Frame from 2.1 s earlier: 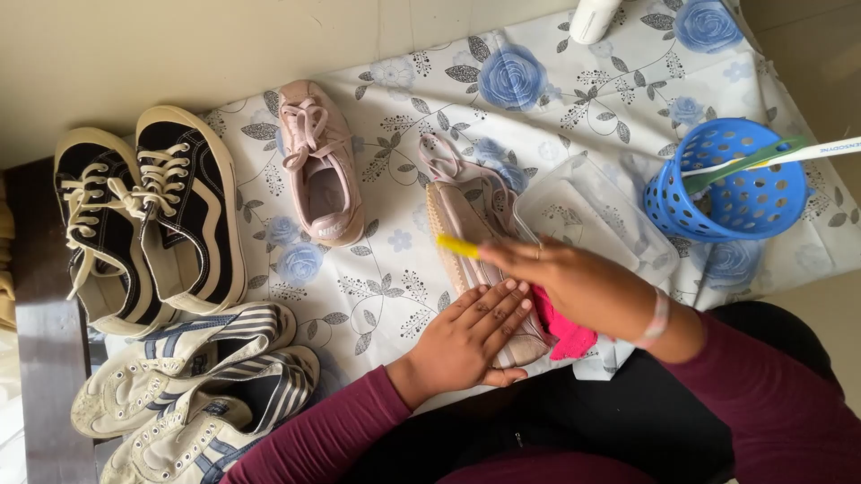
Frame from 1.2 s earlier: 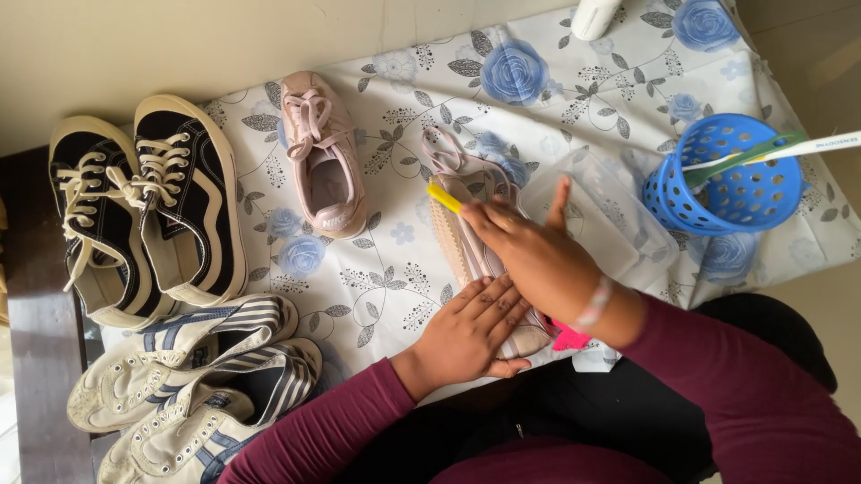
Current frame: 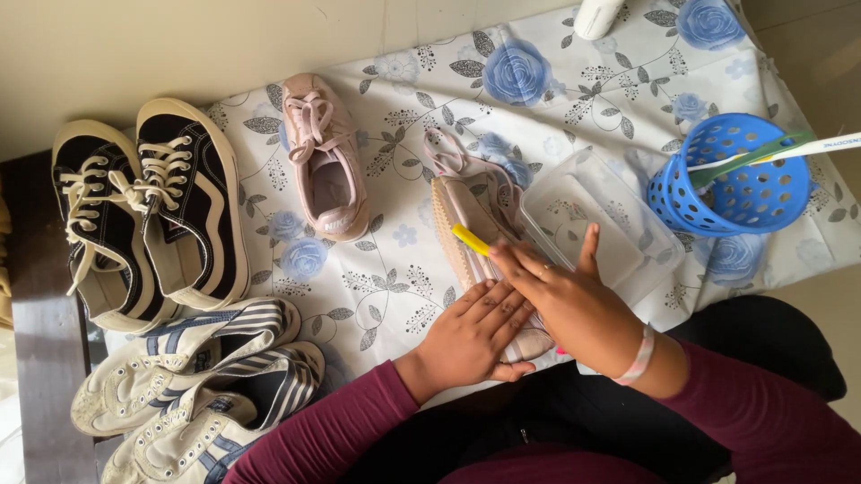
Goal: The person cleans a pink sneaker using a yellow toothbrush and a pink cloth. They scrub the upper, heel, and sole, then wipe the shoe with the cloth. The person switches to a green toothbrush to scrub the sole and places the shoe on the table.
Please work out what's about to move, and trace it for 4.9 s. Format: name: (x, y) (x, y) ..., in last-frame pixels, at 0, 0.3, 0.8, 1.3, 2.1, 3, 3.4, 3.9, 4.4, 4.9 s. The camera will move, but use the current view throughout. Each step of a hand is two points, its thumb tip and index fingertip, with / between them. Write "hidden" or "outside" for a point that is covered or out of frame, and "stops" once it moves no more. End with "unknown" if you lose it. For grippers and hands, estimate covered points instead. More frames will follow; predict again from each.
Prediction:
pink sneaker without laces: (479, 247) (480, 251) (481, 254) (482, 255) (484, 252) (480, 247) (486, 242) (489, 244) (494, 251) (508, 243)
yellow toothbrush: (480, 246) (471, 233) (461, 215) (456, 201) (445, 180) (470, 220) (484, 258) (486, 261) (500, 270) (583, 213)
left hand: (535, 369)/(532, 302) (535, 369)/(530, 304) (536, 371)/(531, 308) (540, 371)/(537, 304) (534, 372)/(537, 297) (531, 364)/(532, 293) (533, 365)/(534, 299) (540, 367)/(537, 301) (543, 366)/(538, 300) (551, 384)/(553, 293)
right hand: (548, 294)/(496, 247) (527, 278)/(484, 239) (512, 257)/(475, 219) (517, 240)/(470, 201) (497, 227)/(455, 175) (547, 257)/(479, 223) (550, 290)/(498, 266) (551, 293)/(498, 262) (567, 300)/(512, 271) (656, 254)/(599, 213)

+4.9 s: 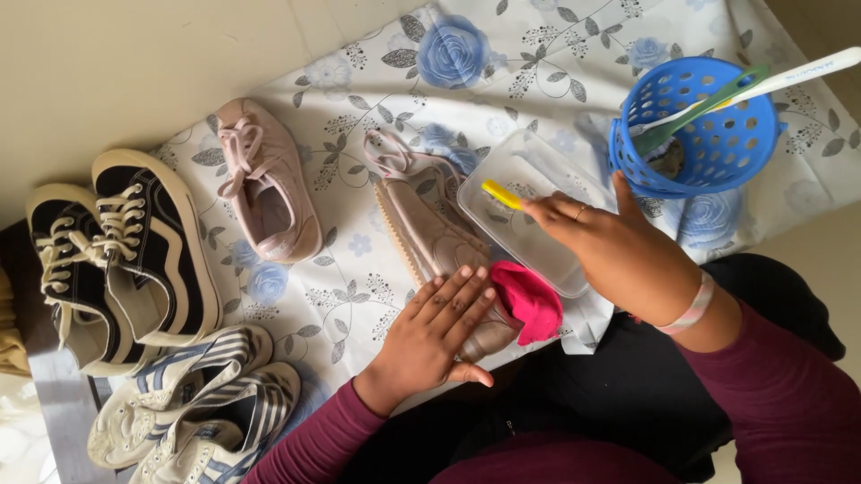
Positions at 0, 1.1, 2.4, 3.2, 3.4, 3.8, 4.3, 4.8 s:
pink sneaker without laces: (440, 247) (443, 259) (431, 263) (433, 261) (429, 263) (427, 263) (431, 261) (434, 264)
yellow toothbrush: (515, 203) (512, 208) (450, 306) (468, 322) (439, 274) (441, 284) (458, 301) (490, 341)
left hand: (497, 386)/(492, 292) (487, 392)/(410, 271) (460, 365)/(398, 252) stops
right hand: (599, 235)/(529, 203) (591, 249)/(520, 203) (511, 345)/(457, 316) (547, 362)/(472, 332) (506, 312)/(446, 284) (507, 321)/(446, 292) (540, 315)/(460, 310) (548, 344)/(490, 352)

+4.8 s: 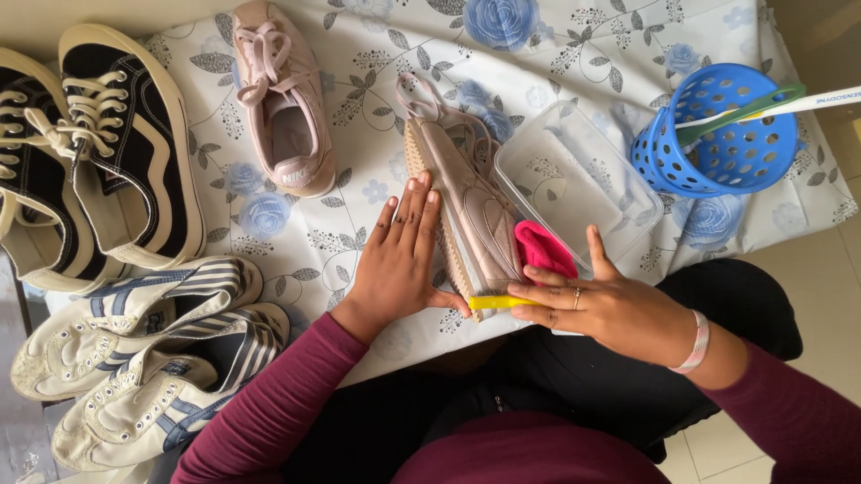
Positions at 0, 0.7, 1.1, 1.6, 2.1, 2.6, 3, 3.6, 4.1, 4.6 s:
yellow toothbrush: (511, 301) (511, 297) (509, 302) (491, 290) (495, 304) (493, 315) (497, 303) (572, 185) (545, 202) (564, 215)
left hand: (475, 317)/(434, 193) (476, 318)/(435, 195) (476, 318)/(436, 195) (482, 335)/(436, 195) (485, 325)/(438, 199) (478, 321)/(436, 202) (483, 331)/(436, 204) (483, 330)/(450, 207) (484, 336)/(450, 207) (493, 327)/(449, 210)
right hand: (565, 311)/(515, 309) (569, 301)/(516, 302) (558, 309)/(510, 309) (517, 320)/(491, 295) (529, 324)/(503, 310) (523, 332)/(495, 320) (535, 324)/(495, 307) (613, 236)/(578, 192) (579, 243)/(555, 214) (564, 278)/(563, 293)

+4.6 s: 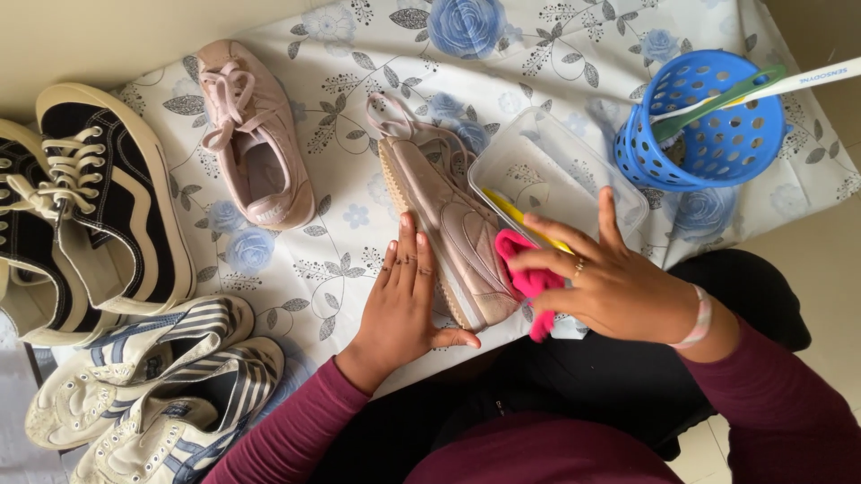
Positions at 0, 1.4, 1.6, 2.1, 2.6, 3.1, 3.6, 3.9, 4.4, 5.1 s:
pink sneaker without laces: (451, 231) (450, 259) (451, 257) (436, 229) (443, 231) (441, 231) (444, 233) (450, 234) (449, 234) (452, 241)
pink cloth: (533, 277) (444, 230) (405, 193) (423, 225) (459, 286) (484, 308) (482, 302) (484, 326) (487, 315) (520, 324)
left hand: (482, 349)/(424, 237) (479, 350)/(422, 237) (479, 352)/(421, 239) (479, 352)/(407, 244) (476, 350)/(402, 242) (479, 357)/(415, 238) (471, 357)/(425, 236) (464, 355)/(428, 235) (470, 359)/(425, 235) (465, 365)/(426, 235)
right hand: (546, 296)/(547, 312) (397, 172)/(403, 175) (393, 200)/(394, 189) (424, 251)/(406, 242) (460, 312)/(449, 305) (487, 294)/(464, 285) (446, 311)/(434, 297) (467, 346)/(455, 345) (450, 331)/(443, 312) (503, 377)/(494, 363)

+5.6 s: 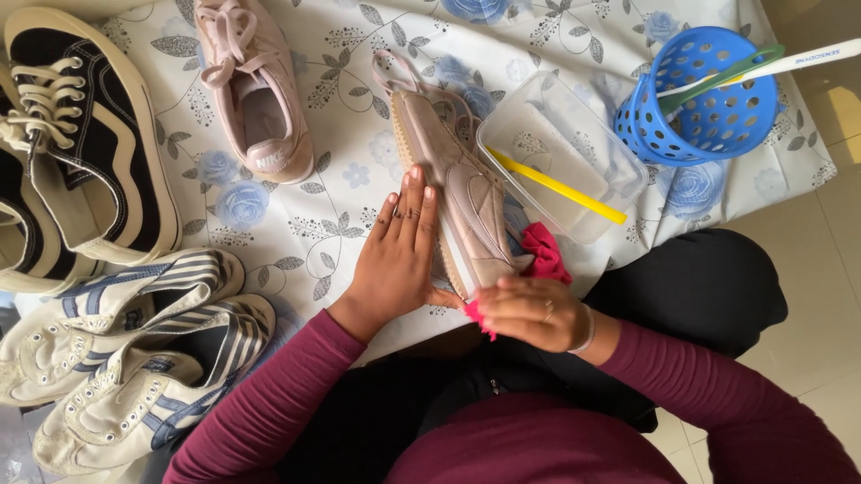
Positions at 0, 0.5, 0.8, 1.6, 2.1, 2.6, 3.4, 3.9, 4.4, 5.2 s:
pink sneaker without laces: (457, 198) (461, 200) (459, 197) (458, 192) (452, 189) (450, 186) (445, 179) (456, 187) (455, 193) (436, 179)
pink cloth: (522, 280) (525, 282) (511, 279) (513, 275) (498, 280) (489, 289) (484, 267) (497, 293) (505, 321) (540, 245)
left hand: (466, 321)/(431, 190) (460, 319)/(434, 192) (463, 319)/(433, 190) (475, 318)/(426, 191) (473, 315)/(425, 192) (473, 321)/(421, 189) (479, 319)/(419, 193) (472, 321)/(452, 195) (474, 317)/(434, 203) (493, 292)/(495, 231)
right hand: (491, 332)/(481, 323) (474, 340)/(466, 337) (478, 315)/(470, 315) (475, 320)/(465, 320) (470, 302)/(458, 309) (460, 266)/(444, 277) (441, 200)/(431, 209) (460, 289)/(460, 290) (505, 313)/(501, 312) (560, 221)/(531, 217)

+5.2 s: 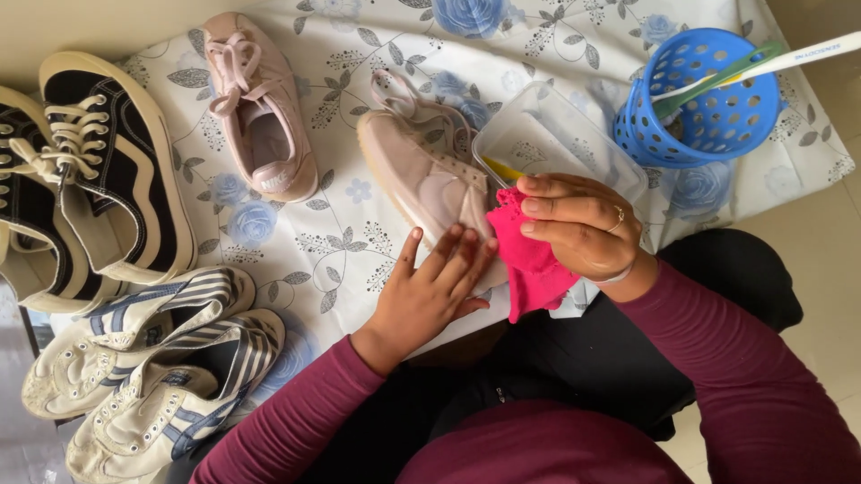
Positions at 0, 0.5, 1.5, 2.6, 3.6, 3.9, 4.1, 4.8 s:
pink sneaker without laces: (433, 195) (405, 226) (457, 246) (453, 224) (449, 214) (441, 215) (433, 215) (408, 230)
yellow toothbrush: (506, 171) (506, 171) (506, 171) (542, 171) (547, 164) (542, 189) (539, 189) (627, 166)
pink cloth: (530, 258) (529, 240) (543, 273) stops
left hand: (494, 303)/(492, 244) (467, 297)/(447, 249) (435, 292)/(414, 254) (480, 281)/(409, 196) (475, 276)/(439, 220) (470, 274)/(423, 235) (467, 274)/(397, 241) (443, 291)/(359, 225)
right hand: (545, 235)/(520, 231) (539, 179)/(520, 195) (471, 281)/(454, 189) (580, 183)/(562, 172) (601, 196)/(551, 161) (598, 212)/(535, 183) (592, 215)/(537, 183) (656, 196)/(621, 144)

